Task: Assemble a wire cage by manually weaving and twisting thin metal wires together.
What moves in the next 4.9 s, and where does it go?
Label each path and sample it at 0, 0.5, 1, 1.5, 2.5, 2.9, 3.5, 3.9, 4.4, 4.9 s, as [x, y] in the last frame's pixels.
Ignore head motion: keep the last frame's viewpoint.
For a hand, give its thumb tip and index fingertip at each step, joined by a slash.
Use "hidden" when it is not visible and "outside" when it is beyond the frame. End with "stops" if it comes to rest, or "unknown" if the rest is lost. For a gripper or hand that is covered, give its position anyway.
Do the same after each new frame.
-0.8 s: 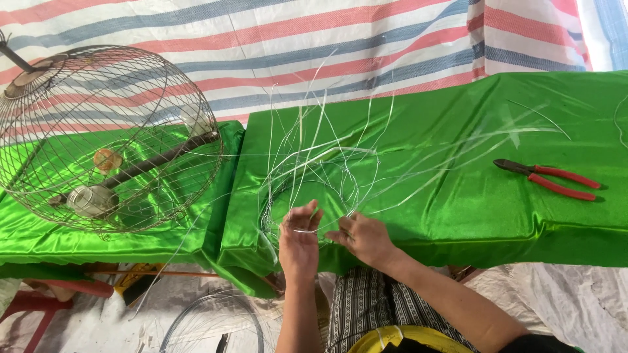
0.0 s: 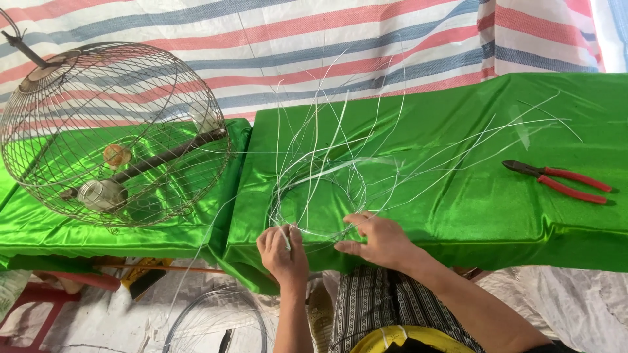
partly woven silver wire cage frame: [319, 196] [314, 196] [313, 194] [315, 198] [310, 199] [306, 199] [301, 199] [299, 201] stops
left hand: [293, 227]/[295, 230] [286, 231]/[296, 230] [283, 231]/[291, 235] [327, 246]/[328, 226] [310, 225]/[300, 199] [311, 230]/[315, 214] [299, 232]/[314, 210] [330, 248]/[316, 231] [329, 238]/[335, 238] [328, 235]/[324, 216]
right hand: [340, 246]/[344, 221] [343, 220]/[331, 212] [336, 217]/[329, 209] [328, 225]/[333, 237] [354, 215]/[347, 213] [347, 217]/[340, 213] [326, 220]/[327, 223] [322, 209]/[323, 210] [319, 214]/[320, 220] [326, 214]/[325, 214]

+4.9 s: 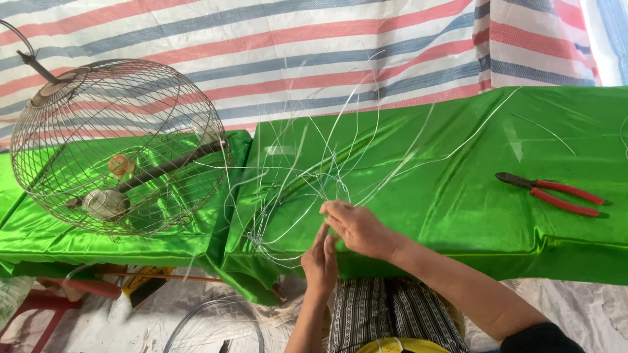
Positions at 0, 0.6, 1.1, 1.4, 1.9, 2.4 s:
left hand: [330, 242]/[326, 223] [330, 239]/[334, 257] [330, 234]/[339, 235] [327, 235]/[337, 244] [325, 234]/[338, 231] [325, 237]/[338, 249]
right hand: [327, 220]/[326, 221] [315, 229]/[303, 215] [331, 235]/[327, 219] [332, 238]/[339, 225] [331, 233]/[333, 231] [318, 240]/[327, 238]

